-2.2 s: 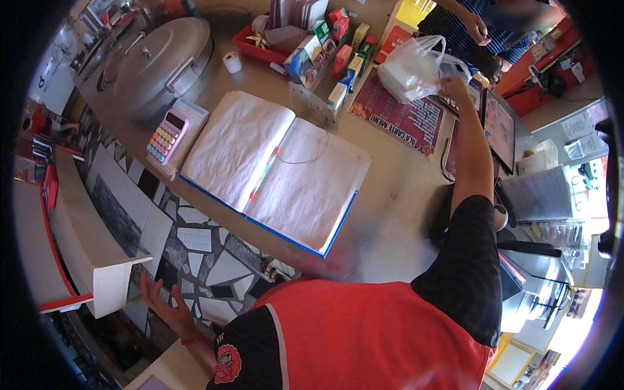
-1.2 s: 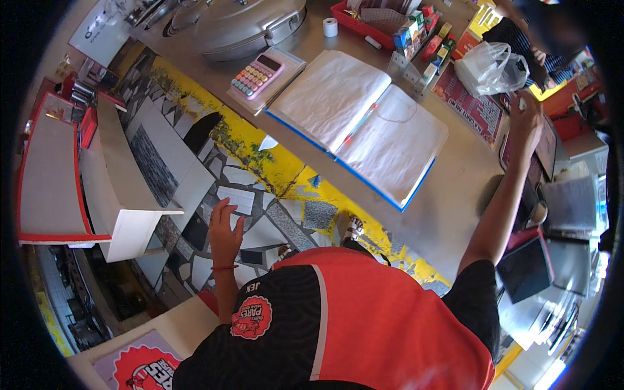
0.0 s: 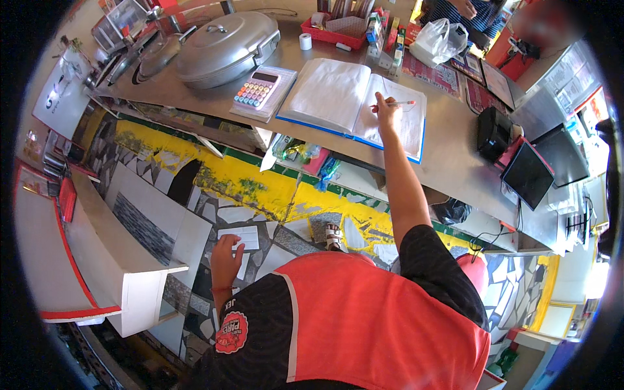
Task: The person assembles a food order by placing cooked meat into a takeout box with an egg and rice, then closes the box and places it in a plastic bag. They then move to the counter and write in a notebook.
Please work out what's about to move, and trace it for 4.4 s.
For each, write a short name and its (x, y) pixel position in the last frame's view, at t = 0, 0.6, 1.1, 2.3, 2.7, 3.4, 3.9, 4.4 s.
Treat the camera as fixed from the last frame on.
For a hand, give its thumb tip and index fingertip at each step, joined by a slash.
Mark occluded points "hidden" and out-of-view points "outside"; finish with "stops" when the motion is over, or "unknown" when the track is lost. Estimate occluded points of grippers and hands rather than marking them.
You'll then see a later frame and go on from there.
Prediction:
pen with red ends: (395, 104) (390, 112) (370, 110) (362, 98) stops
black cash drawer: hidden hidden hidden hidden (371, 168) (366, 198) stops
left hand: (242, 247)/(238, 242) (223, 220)/(220, 214) (225, 214)/(222, 208) (250, 224)/(247, 220) (229, 292)/(225, 287) (242, 300)/(238, 293) (254, 283)/(250, 276) (300, 225)/(314, 231)
right hand: (377, 95)/(379, 106) (376, 105)/(377, 113) (368, 104)/(378, 116) (353, 160)/(345, 164) (388, 183)/(383, 180) (356, 254)/(356, 246) (398, 238)/(381, 235) (399, 157)/(396, 153)

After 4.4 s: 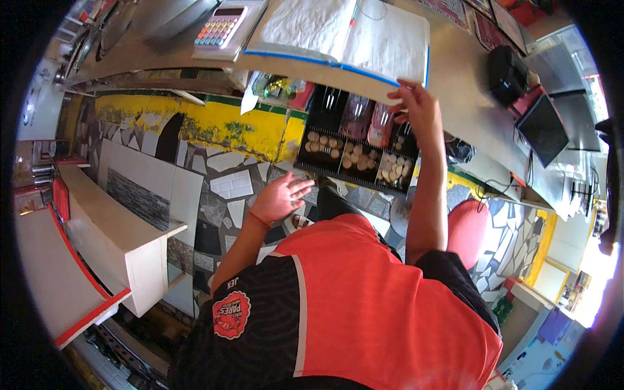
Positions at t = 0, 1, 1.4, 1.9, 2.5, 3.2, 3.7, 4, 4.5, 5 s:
pen with red ends: (352, 21) (394, 59) (394, 63) (393, 63) (397, 61) (387, 17) hidden hidden hidden hidden
left hand: (286, 173)/(303, 178) (326, 97)/(336, 95) (323, 94)/(334, 94) (324, 94)/(331, 94) (326, 96)/(332, 95) (259, 132)/(265, 125) (203, 236)/(200, 226) (198, 302)/(196, 297) (178, 336)/(177, 332) (169, 372)/(169, 370)
right hand: (399, 89)/(395, 84) (377, 32)/(381, 44) (378, 38)/(380, 49) (376, 40)/(379, 50) (381, 38)/(386, 48) (367, 7)/(380, 14) (357, 23)/(361, 14) (157, 82)/(145, 68) (108, 284)/(107, 286) (143, 359)/(143, 361)

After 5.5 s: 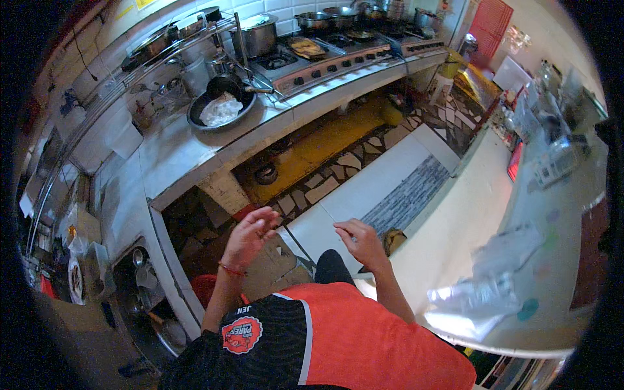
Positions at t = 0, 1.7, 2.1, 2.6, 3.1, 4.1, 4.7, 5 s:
left hand: (262, 221)/(268, 210) (464, 72)/(464, 76) (458, 58)/(458, 59) (487, 57)/(487, 59) (484, 52)/(483, 53) (489, 42)/(488, 43) (482, 37)/(480, 37) (483, 38)/(481, 39)
right hand: (339, 230)/(338, 225) (442, 166)/(441, 170) (477, 96)/(477, 98) (498, 83)/(498, 84) (499, 62)/(499, 62) (494, 37)/(494, 35) (476, 17)/(476, 15) (473, 31)/(472, 28)

